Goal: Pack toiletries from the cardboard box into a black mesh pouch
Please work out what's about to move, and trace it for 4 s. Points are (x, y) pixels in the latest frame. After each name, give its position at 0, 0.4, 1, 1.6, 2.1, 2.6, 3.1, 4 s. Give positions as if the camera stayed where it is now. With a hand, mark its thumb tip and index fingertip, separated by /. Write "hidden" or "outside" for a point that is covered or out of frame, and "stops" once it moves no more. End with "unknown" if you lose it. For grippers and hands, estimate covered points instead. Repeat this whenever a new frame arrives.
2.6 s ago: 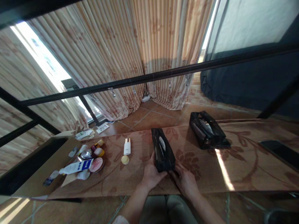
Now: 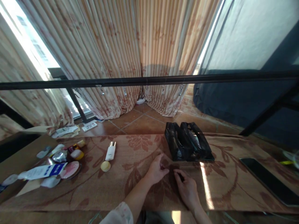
white and blue tube: (43, 172) (43, 172) (43, 172) (43, 172) (45, 174) (51, 168) (116, 173) (105, 176)
left hand: (168, 172)/(164, 154) (146, 187)/(148, 174) (116, 206)/(121, 193) (50, 187)/(50, 187) (51, 173)/(42, 179) (57, 170)/(52, 176) (118, 175)/(119, 178) (106, 176)/(105, 178)
right hand: (177, 173)/(174, 171) (175, 176)/(173, 174) (149, 178)/(150, 176) (129, 178)/(130, 177) (129, 177)/(129, 177) (128, 176)/(128, 177) (129, 173)/(127, 176) (129, 174)/(126, 177)

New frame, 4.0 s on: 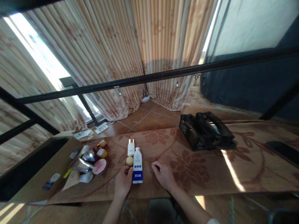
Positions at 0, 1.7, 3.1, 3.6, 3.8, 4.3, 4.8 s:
black mesh pouch: hidden outside (160, 163) (163, 161) (164, 161) (162, 164) (162, 165)
left hand: (133, 169)/(133, 171) outside (142, 175)/(146, 164) (154, 177)/(154, 160) (153, 180)/(154, 162) (148, 183)/(149, 165) (153, 184)/(153, 167)
right hand: (154, 166)/(152, 169) (154, 170)/(153, 169) (178, 172)/(174, 163) (178, 172)/(172, 167) (172, 182)/(170, 170) (171, 186)/(171, 173) (169, 193)/(168, 176)

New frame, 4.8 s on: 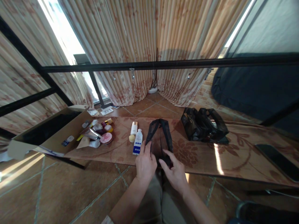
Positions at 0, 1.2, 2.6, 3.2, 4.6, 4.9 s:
black mesh pouch: (159, 142) (159, 141) (167, 146) (168, 149) (171, 145) (172, 143)
left hand: (150, 154)/(151, 142) (154, 144)/(147, 137) (153, 167)/(158, 161) (156, 165)/(159, 164) (131, 144)/(128, 139) (133, 140)/(132, 137)
right hand: (162, 161)/(163, 151) (160, 142)/(164, 135) (162, 163)/(160, 142) (163, 156)/(160, 142) (165, 149)/(166, 136) (165, 148)/(167, 135)

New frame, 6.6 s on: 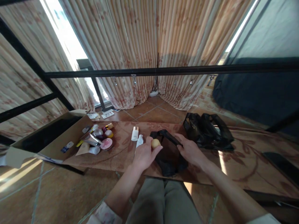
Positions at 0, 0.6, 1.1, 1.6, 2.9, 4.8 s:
black mesh pouch: (169, 153) (164, 154) (164, 154) (164, 154) hidden (162, 155)
small round yellow jar: (156, 144) (156, 144) hidden hidden (162, 149) (162, 149)
shiny silver tube: (94, 139) (94, 139) (94, 139) (94, 139) (92, 142) (137, 186)
left hand: (161, 147)/(154, 143) (157, 150)/(155, 143) (165, 146)/(165, 149) (167, 146)/(166, 146) (94, 156)/(98, 144) (144, 185)/(143, 182)
right hand: (179, 147)/(173, 134) (178, 151)/(171, 145) stops

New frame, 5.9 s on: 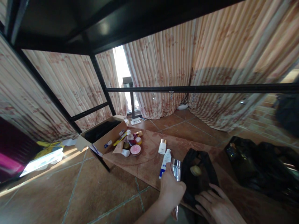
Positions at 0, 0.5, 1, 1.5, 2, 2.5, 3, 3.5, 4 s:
black mesh pouch: (199, 179) (199, 177) (202, 179) (205, 180) (206, 185) (199, 182) (200, 179) stops
shiny silver tube: (176, 180) (177, 178) (181, 176) (185, 176) (192, 176) (188, 171) (190, 168) (194, 170) (193, 162)
left hand: (179, 185)/(175, 166) (178, 184)/(180, 164) (182, 176)/(184, 171) (189, 180)/(192, 175) (189, 186)/(184, 167) (184, 180)/(180, 170) (184, 170)/(184, 166) (186, 172)/(187, 165) (188, 174)/(186, 161)
right hand: (200, 200)/(196, 202) (195, 202)/(193, 199) (199, 185)/(197, 178) (202, 182)/(193, 171) (208, 178)/(201, 169) (206, 178)/(204, 165) (212, 185)/(208, 179) (210, 184)/(207, 179) (198, 167)/(198, 171)

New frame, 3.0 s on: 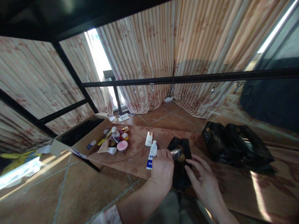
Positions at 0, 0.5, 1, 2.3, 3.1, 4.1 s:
shiny silver tube: (172, 155) (175, 157) (174, 149) (200, 150) (179, 156) (177, 161)
left hand: (166, 158)/(166, 155) (168, 159)/(169, 153) (169, 161)/(167, 149) (171, 167)/(172, 154) (171, 166)/(168, 153) (156, 160)/(151, 153)
right hand: (189, 167)/(186, 162) (187, 166)/(186, 163) (177, 153)/(178, 157) (191, 153)/(195, 150) (180, 158)/(184, 144) (205, 169)/(203, 164)

